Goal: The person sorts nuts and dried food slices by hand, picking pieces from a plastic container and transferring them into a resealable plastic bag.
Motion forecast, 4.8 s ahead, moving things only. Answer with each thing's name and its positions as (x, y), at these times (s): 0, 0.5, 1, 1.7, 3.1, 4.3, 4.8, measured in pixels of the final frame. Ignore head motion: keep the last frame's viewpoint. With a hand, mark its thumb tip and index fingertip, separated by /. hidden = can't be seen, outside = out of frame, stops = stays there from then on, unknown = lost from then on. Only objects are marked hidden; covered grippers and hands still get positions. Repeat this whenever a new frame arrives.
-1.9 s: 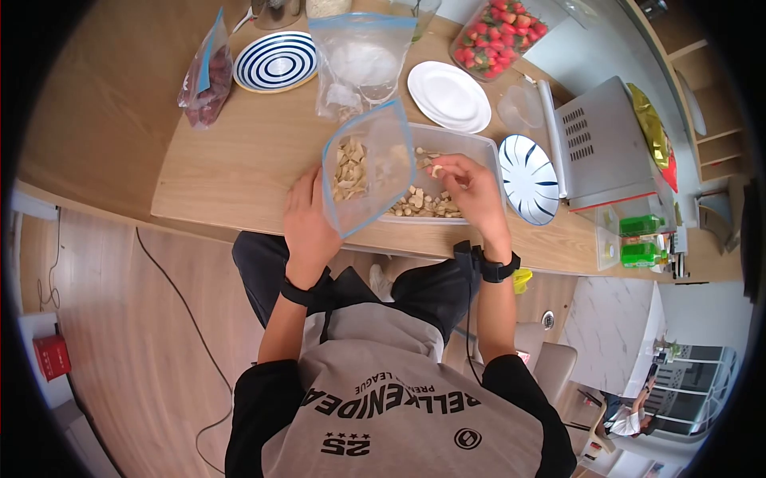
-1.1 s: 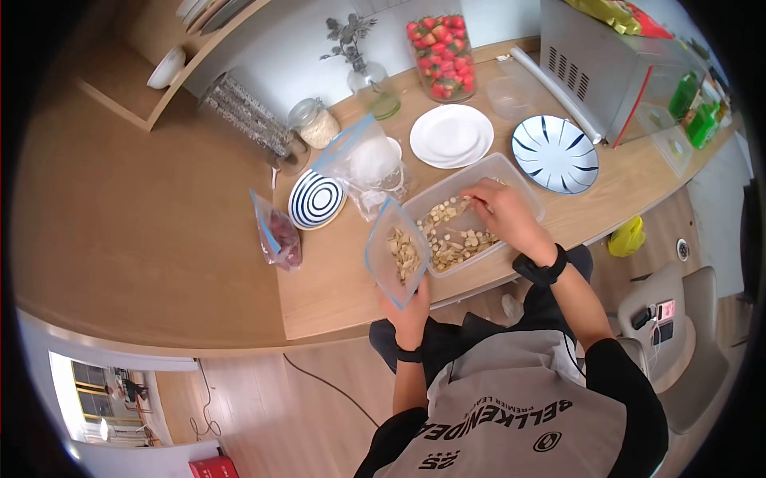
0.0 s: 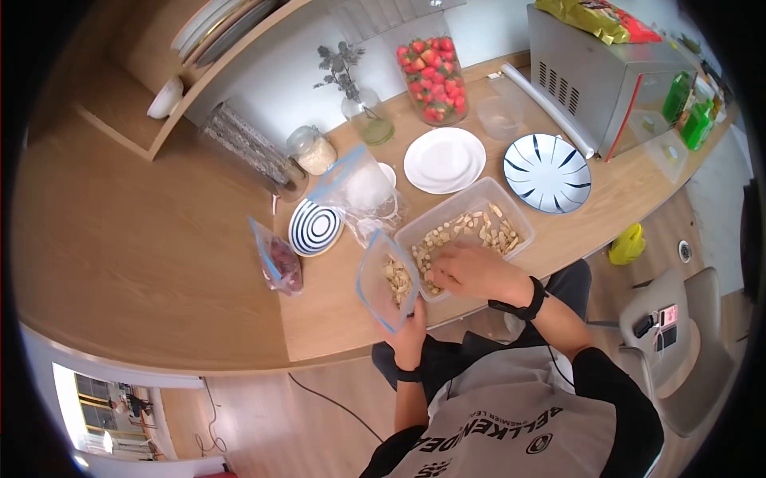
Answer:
right hand: (435, 274)/(440, 268) (426, 286)/(454, 288) (433, 286)/(449, 286) (444, 236)/(441, 248) (439, 248)/(433, 238) (437, 264)/(424, 239) (445, 255)/(446, 243)

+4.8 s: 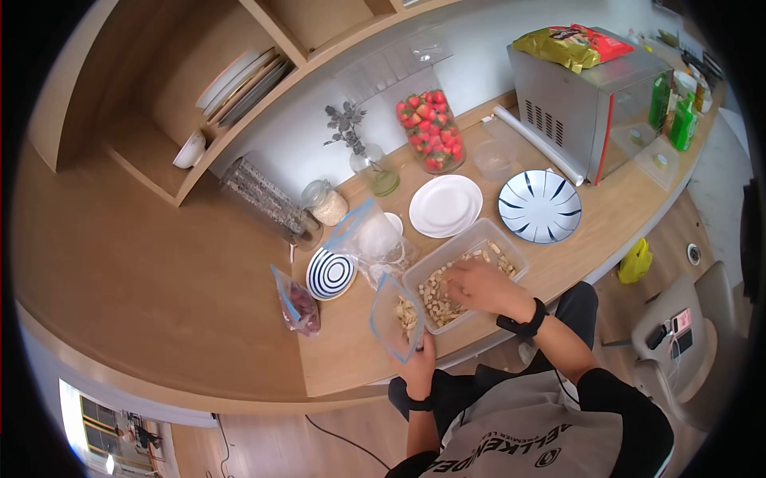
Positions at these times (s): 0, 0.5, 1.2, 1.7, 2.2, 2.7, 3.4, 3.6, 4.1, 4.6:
right hand: (446, 291)/(448, 281) (448, 338)/(463, 325) (441, 305)/(458, 306) (470, 225)/(461, 248) (470, 234)/(466, 241) (440, 272)/(428, 246) (447, 294)/(446, 287) (441, 302)/(452, 302) (442, 304)/(464, 305) (439, 283)/(463, 296)

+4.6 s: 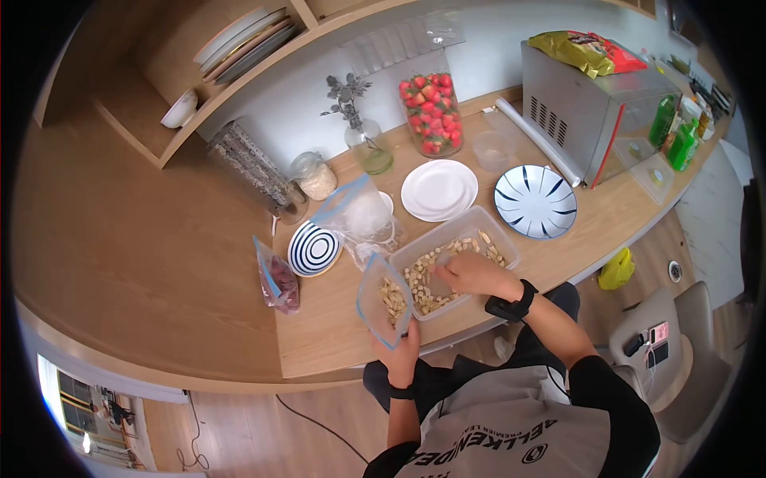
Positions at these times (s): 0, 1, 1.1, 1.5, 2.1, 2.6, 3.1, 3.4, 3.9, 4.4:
right hand: (432, 268)/(453, 283) (441, 248)/(453, 262) (442, 245)/(457, 262) (446, 247)/(444, 258) (452, 260)/(437, 251) (448, 259)/(438, 253) (447, 258)/(442, 253) (450, 255)/(443, 247) (449, 255)/(436, 241) (448, 259)/(434, 249)

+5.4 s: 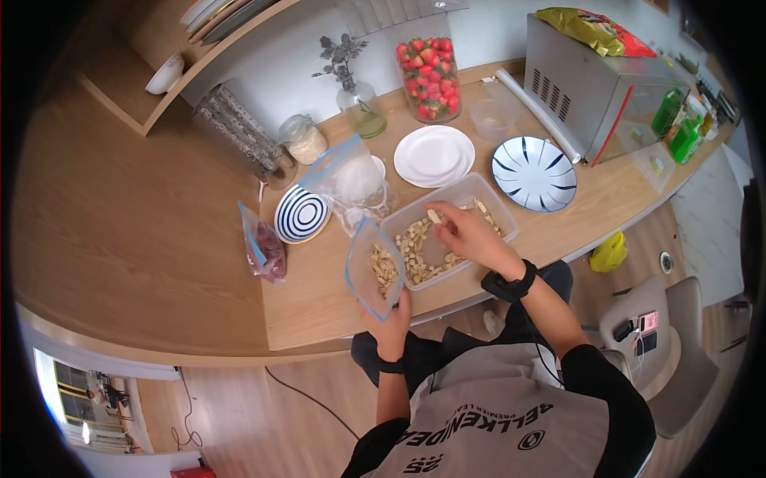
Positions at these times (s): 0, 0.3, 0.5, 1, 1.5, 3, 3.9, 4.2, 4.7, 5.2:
clear rectangular plastic container: (446, 229) (446, 229) (446, 229) (446, 229) (446, 229) (446, 229) (431, 221) stops
right hand: (441, 229)/(427, 207) (437, 231)/(429, 208) (435, 234)/(429, 211) (433, 237)/(426, 213) (524, 296)/(559, 265) (458, 236)/(479, 245) (440, 219)/(454, 227) (439, 218)/(455, 226) (436, 229)/(449, 234) (438, 229)/(461, 241)

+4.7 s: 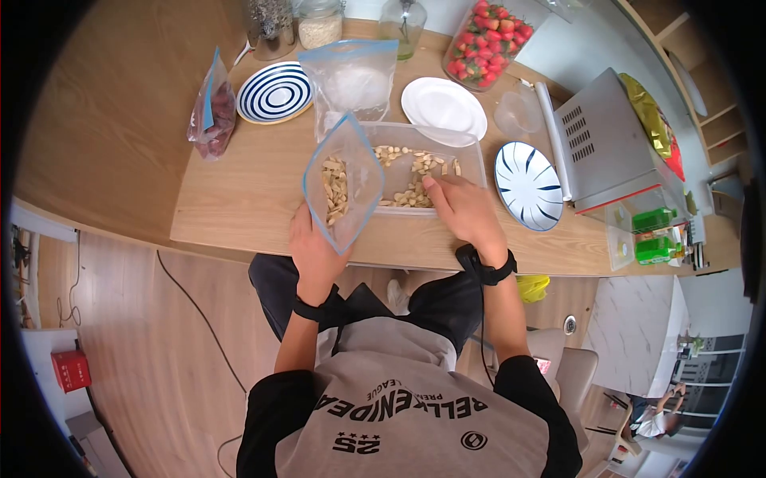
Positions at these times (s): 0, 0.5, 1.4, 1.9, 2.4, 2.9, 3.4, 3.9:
right hand: (429, 181)/(432, 193) (428, 182)/(439, 206) (437, 171)/(439, 187) (442, 167)/(438, 169) (438, 171)/(443, 184) (427, 179)/(439, 204) (429, 178)/(442, 197) (426, 183)/(433, 203)

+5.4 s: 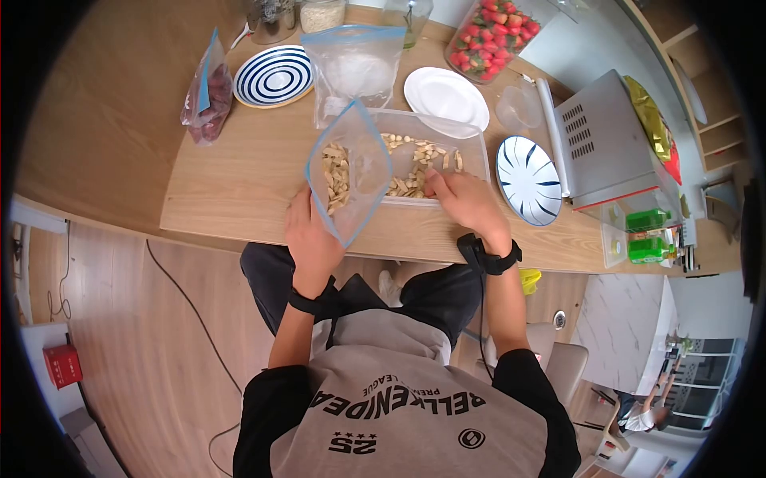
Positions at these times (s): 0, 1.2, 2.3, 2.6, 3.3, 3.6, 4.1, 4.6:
long thin pale dried slice: hidden hidden (434, 173) (436, 171) (439, 168) (457, 143) (370, 136) (435, 117)
right hand: (429, 173)/(436, 194) (444, 174)/(439, 174) (434, 179)/(435, 172) (434, 177)/(436, 171) (439, 172)/(438, 164) (449, 156)/(453, 143) (368, 150)/(369, 138) (419, 148)/(431, 130)

